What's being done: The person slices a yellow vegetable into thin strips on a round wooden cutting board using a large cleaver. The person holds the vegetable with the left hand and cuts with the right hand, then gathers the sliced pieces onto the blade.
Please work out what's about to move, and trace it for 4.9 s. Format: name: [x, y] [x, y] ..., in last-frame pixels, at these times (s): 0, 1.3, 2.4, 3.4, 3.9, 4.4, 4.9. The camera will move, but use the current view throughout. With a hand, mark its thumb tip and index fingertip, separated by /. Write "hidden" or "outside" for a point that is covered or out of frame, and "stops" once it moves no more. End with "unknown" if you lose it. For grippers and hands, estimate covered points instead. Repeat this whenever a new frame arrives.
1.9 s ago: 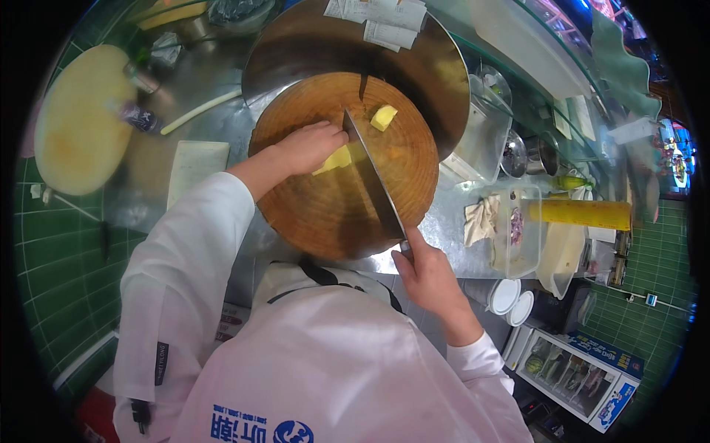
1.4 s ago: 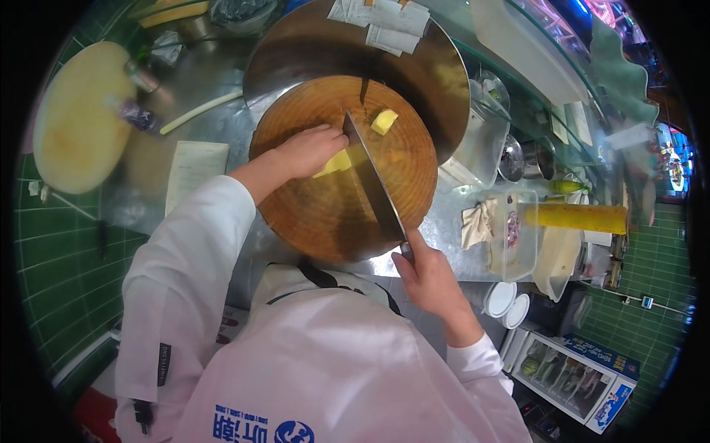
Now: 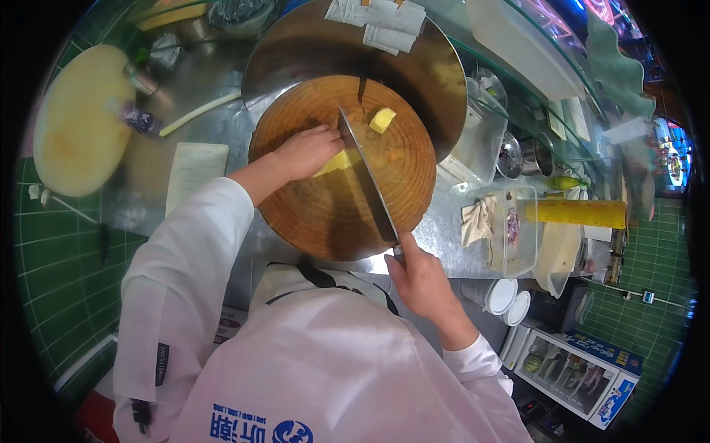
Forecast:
large steel cleaver: [368, 179] [369, 184] [366, 185] [385, 191] [369, 179] [353, 175] [341, 140]
left hand: [322, 153]/[337, 149] [322, 158]/[336, 154] [323, 158]/[334, 155] [331, 173]/[333, 141] [313, 159]/[321, 149] [315, 158]/[325, 151] [316, 159]/[328, 151]
right hand: [388, 257]/[398, 244] [384, 259]/[396, 250] [380, 256]/[391, 246] [393, 269]/[401, 242] [379, 256]/[389, 236] [369, 249]/[381, 239] [357, 208]/[369, 199]

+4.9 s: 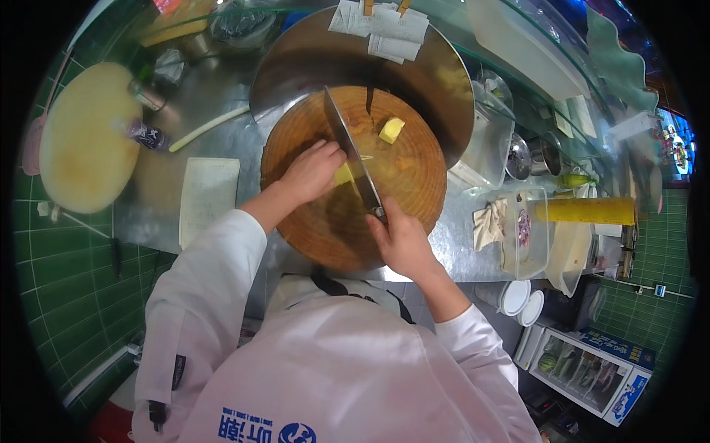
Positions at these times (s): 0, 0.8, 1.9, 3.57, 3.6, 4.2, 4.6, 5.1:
large steel cleaver: [352, 153] [358, 165] [353, 161] [350, 157] [352, 160] [355, 168] stops
right hand: [370, 220]/[382, 210] [378, 232]/[388, 221] [379, 228]/[387, 214] [376, 225]/[384, 209] [378, 230]/[386, 214] [381, 234]/[391, 225] [380, 229]/[388, 213] [379, 231]/[387, 219]

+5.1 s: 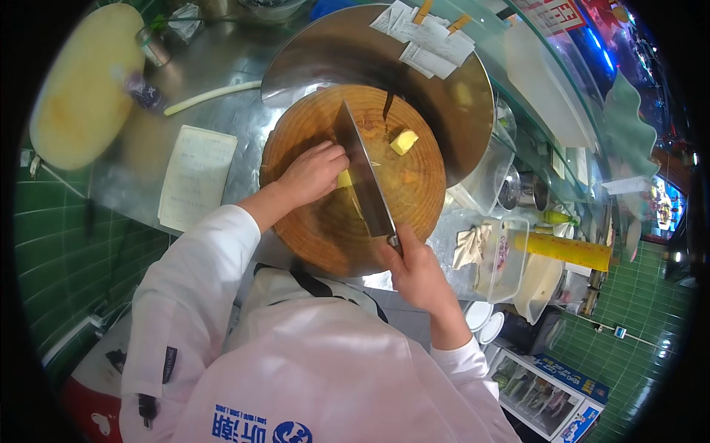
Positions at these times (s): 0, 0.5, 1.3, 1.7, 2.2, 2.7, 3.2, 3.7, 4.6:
large steel cleaver: [365, 173] [363, 173] [353, 146] [364, 187] [360, 180] [356, 171] [352, 158] [358, 172] [353, 172]
right hand: [379, 243]/[388, 232] [371, 243]/[383, 234] [362, 216]/[374, 208] [378, 265]/[387, 249] [373, 254]/[384, 243] [368, 242]/[377, 231] [366, 235]/[377, 227] [374, 243]/[388, 237] [368, 253]/[380, 236]

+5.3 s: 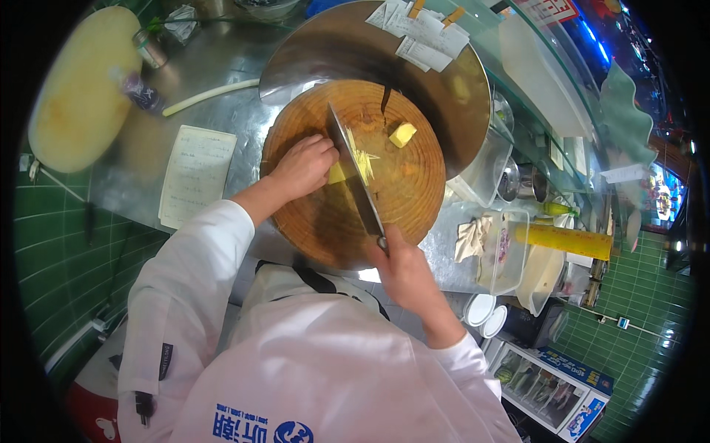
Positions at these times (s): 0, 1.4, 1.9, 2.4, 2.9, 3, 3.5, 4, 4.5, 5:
large steel cleaver: [354, 173] [354, 172] [371, 163] [401, 161] [357, 180] [350, 183] [380, 198] [396, 146] [376, 170] [413, 168]
stack of yellow vegetable slices: [335, 174] [333, 174] [334, 174] [333, 173] [331, 173] [331, 173] [352, 222] [359, 241] stops
pile of thin yellow vegetable strips: [361, 162] [361, 162] [361, 162] [361, 162] [361, 162] [361, 162] [363, 186] [354, 157] [355, 166] [356, 175]
left hand: [323, 168]/[329, 162] [322, 168]/[327, 163] [324, 165]/[327, 162] [331, 180]/[327, 161] [324, 183]/[323, 162] [324, 185]/[323, 165] [340, 233]/[342, 214] [329, 157]/[355, 165] [323, 150]/[373, 164] [340, 166]/[360, 168]
right hand: [371, 246]/[381, 233] [372, 242]/[384, 235] [383, 228]/[390, 229] [413, 239]/[411, 235] [368, 251]/[378, 240] [366, 256]/[376, 244] [398, 271]/[403, 254] [416, 221]/[407, 226] [410, 222]/[395, 225] [439, 225]/[426, 225]

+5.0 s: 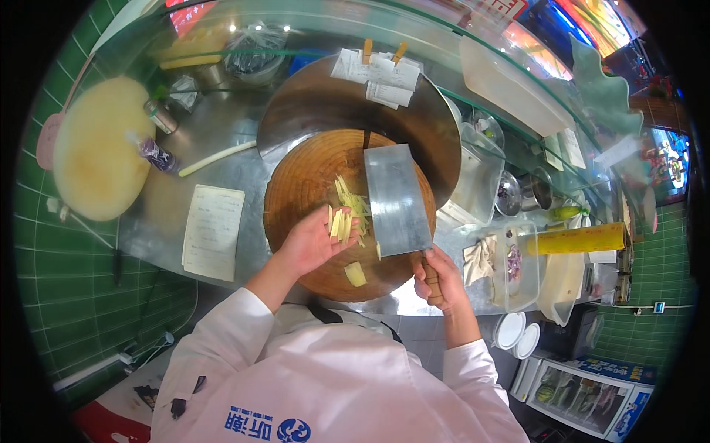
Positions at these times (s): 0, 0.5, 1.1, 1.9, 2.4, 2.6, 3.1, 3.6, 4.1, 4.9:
large steel cleaver: [397, 200] [411, 208] [388, 176] [389, 295] [386, 299] [387, 299] [387, 310] [384, 300] stops
stack of yellow vegetable slices: [355, 274] [355, 274] [355, 274] [359, 276] [361, 283] stops
left hand: [331, 209]/[350, 209] [332, 214]/[353, 197] [328, 253]/[331, 219] [348, 275]/[350, 268] [349, 276]/[349, 270] [348, 277]/[349, 273] [353, 276]/[354, 275] stops
right hand: [429, 250]/[418, 252] [427, 266]/[419, 264] [396, 234]/[392, 237] [395, 361]/[404, 347] [403, 360]/[410, 344] [404, 358]/[411, 342] [409, 369]/[415, 352] [407, 362]/[413, 345] [406, 362]/[411, 344] [402, 357]/[407, 340]

